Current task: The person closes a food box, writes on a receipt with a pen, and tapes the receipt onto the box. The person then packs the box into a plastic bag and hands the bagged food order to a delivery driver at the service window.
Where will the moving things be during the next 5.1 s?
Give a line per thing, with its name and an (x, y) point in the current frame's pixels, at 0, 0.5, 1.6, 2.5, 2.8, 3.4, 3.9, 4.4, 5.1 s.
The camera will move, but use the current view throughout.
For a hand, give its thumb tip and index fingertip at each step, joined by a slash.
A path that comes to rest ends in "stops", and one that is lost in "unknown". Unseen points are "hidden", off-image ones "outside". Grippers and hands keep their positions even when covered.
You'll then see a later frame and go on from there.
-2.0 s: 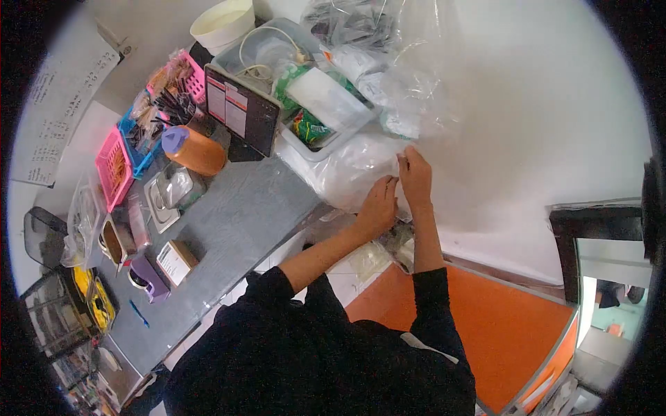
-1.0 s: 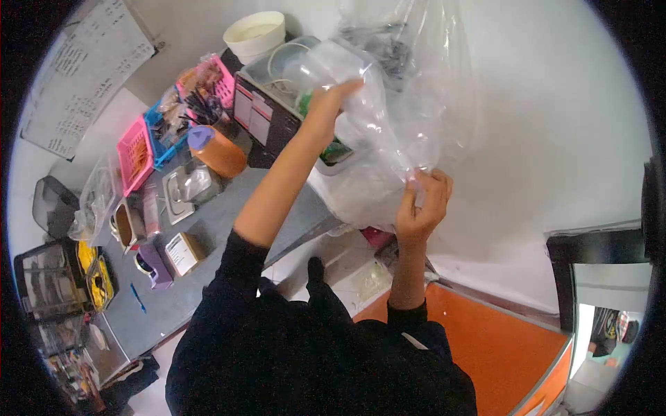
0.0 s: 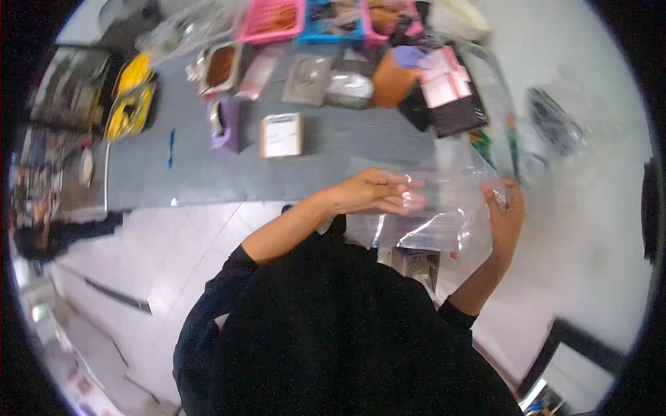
clear plastic carrier bag: (437, 206) (329, 171) (298, 79) (294, 128) (282, 138) (351, 142) (337, 147) (323, 148) (330, 162)
small crumpled whitish plastic bag: (351, 86) (351, 86) (351, 86) (351, 86) (344, 85) (345, 73) (348, 70) (345, 74) (352, 81)
left hand: (406, 184)/(414, 187) (304, 165)/(303, 177) (258, 101)/(259, 100) (253, 115)/(242, 105) (249, 119)/(250, 121) (332, 117)/(336, 120) (336, 117)/(316, 107) (307, 121)/(307, 129) (272, 158)/(277, 161)
right hand: (490, 186)/(498, 189) (361, 174)/(365, 176) (354, 85)/(357, 85) (350, 77)/(349, 74) (358, 68)/(357, 66) (363, 55)/(360, 56) (367, 48)/(365, 47) (350, 58)/(351, 57) (302, 127)/(287, 109)

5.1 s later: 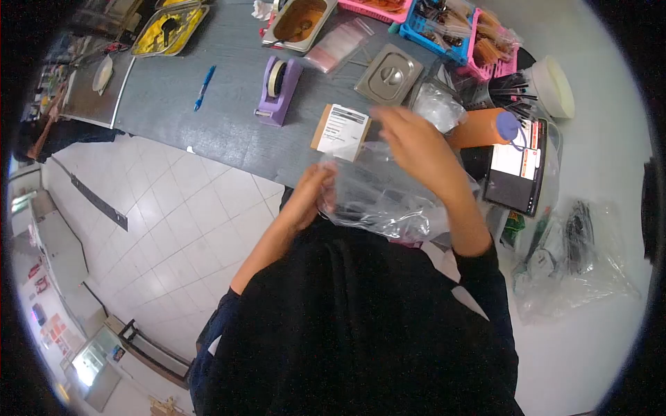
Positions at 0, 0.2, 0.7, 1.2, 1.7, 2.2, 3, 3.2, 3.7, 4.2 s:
clear plastic carrier bag: (390, 198) (373, 208) (378, 165) (366, 156) (430, 190) (426, 224) (418, 168) (360, 179) (331, 128) (343, 173)
brown food box with label: (341, 132) (332, 130) (384, 200) (392, 172) (428, 203) (410, 192) (442, 193) (397, 176) (355, 157) (349, 146)
left hand: (331, 166)/(333, 168) (337, 183)/(337, 191) (334, 118)/(357, 119) (310, 124)/(318, 112) (375, 133)/(386, 128) (439, 306)/(464, 278) (416, 115)/(425, 143) (379, 163)/(373, 152) (344, 152)/(343, 156) (335, 158)/(354, 148)
right hand: (382, 154)/(376, 126) (335, 150)/(324, 104) (386, 217)/(375, 174) (385, 193)/(382, 149) (455, 244)/(474, 212) (391, 193)/(408, 163) (413, 223)/(460, 214) (388, 181)/(399, 158) (452, 72)/(455, 74) (366, 143)/(365, 139)

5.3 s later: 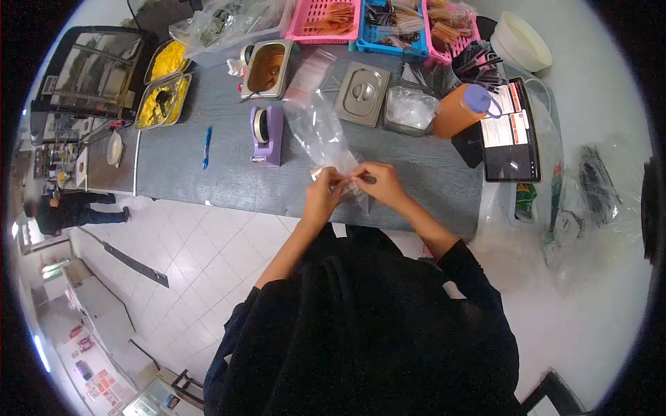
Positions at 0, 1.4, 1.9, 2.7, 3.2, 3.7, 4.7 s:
clear plastic carrier bag: (325, 146) (331, 146) (332, 154) (330, 155) (332, 155) (316, 203) (144, 206)
brown food box with label: (335, 185) (349, 174) (346, 178) (343, 178) (345, 177) (317, 200) (143, 190)
left hand: (344, 182)/(335, 174) (344, 178)/(339, 174) (328, 181)/(336, 162) (324, 181)/(333, 162) (324, 179)/(332, 160) (300, 217)/(298, 203) (135, 201)/(140, 200)
right hand: (354, 179)/(353, 174) (357, 174)/(357, 170) (471, 169)/(490, 161) (469, 130)/(490, 119) (475, 131)/(495, 124) (333, 194)/(332, 192) (272, 166)/(286, 159)

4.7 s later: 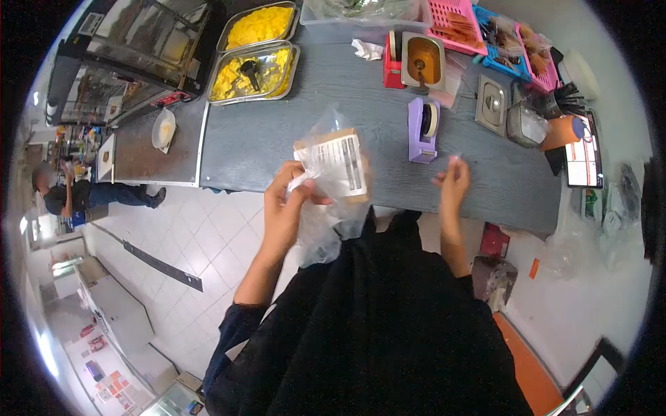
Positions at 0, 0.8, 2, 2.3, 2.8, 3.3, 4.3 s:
clear plastic carrier bag: (331, 192) (371, 186) (490, 394) (481, 403) (473, 371) (455, 390) hidden
brown food box with label: (333, 166) (380, 161) outside outside (488, 404) outside hidden
thin white zip tie: hidden (325, 190) outside outside hidden hidden hidden
left hand: (312, 182)/(315, 183) (355, 238)/(357, 200) outside outside (486, 401)/(490, 400) outside/(476, 414) (484, 409)/(474, 413)
right hand: (444, 161)/(449, 156) (416, 166)/(430, 164) outside outside (469, 396)/(475, 400) outside outside

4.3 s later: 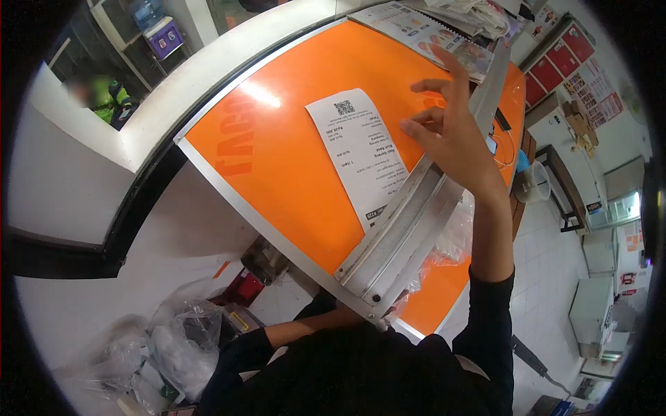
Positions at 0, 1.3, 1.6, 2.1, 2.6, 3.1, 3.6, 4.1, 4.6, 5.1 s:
clear plastic carrier bag: hidden (402, 293) (402, 293) (402, 293) (402, 293) (402, 293) (402, 293) (402, 293) (402, 293) (412, 306)
long printed receipt with QR code: (359, 154) (465, 220) (444, 303) (453, 286) (416, 269) (418, 279) (410, 264) (401, 268) (402, 276) (398, 276)
left hand: (387, 298)/(404, 291) (386, 376)/(380, 316) (446, 322)/(443, 280) (461, 291)/(460, 276) (391, 256)/(389, 250) (377, 311)/(382, 303) (378, 295)/(377, 289) (372, 286)/(372, 280) (381, 293)/(374, 284) (419, 313)/(424, 296)
right hand: (411, 117)/(442, 51) (520, 268)/(605, 85) (478, 330)/(559, 280) (462, 308)/(489, 271) (443, 283)/(450, 257) (462, 272)/(470, 248) (439, 252)/(439, 234) (433, 262)/(438, 253) (432, 271)/(437, 264) (427, 267)/(428, 256)

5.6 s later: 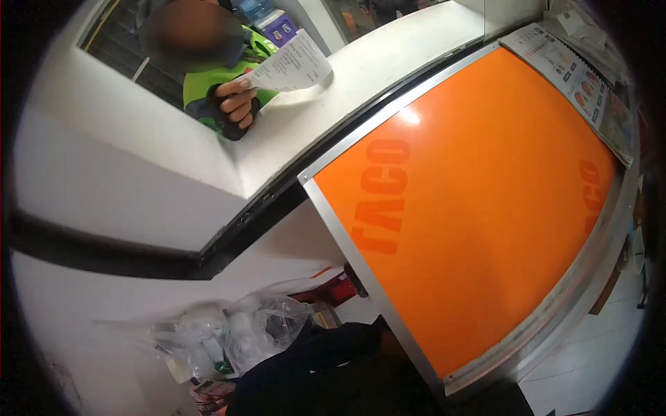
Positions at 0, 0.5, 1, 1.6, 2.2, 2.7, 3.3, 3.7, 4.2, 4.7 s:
clear plastic carrier bag: (487, 371) (486, 365) (484, 359) (478, 370) (483, 385) (489, 374) hidden (570, 244) (510, 102) hidden
brown food box with label: hidden hidden hidden (516, 371) (509, 381) (517, 413) outside (567, 179) (460, 105) hidden
long printed receipt with QR code: (495, 346) (500, 344) (505, 342) (499, 348) (504, 354) (519, 391) outside (619, 206) (443, 76) hidden
left hand: (469, 379)/(482, 367) (466, 374)/(475, 363) (480, 376)/(485, 365) (486, 386)/(485, 377) (481, 388)/(499, 377) (481, 369)/(487, 359) outside outside (353, 334)/(334, 284) outside
right hand: (519, 343)/(527, 336) (518, 337)/(519, 335) (530, 348)/(528, 348) (511, 350)/(518, 349) (484, 389)/(504, 374) (486, 377)/(502, 367) (547, 413)/(561, 395) unknown

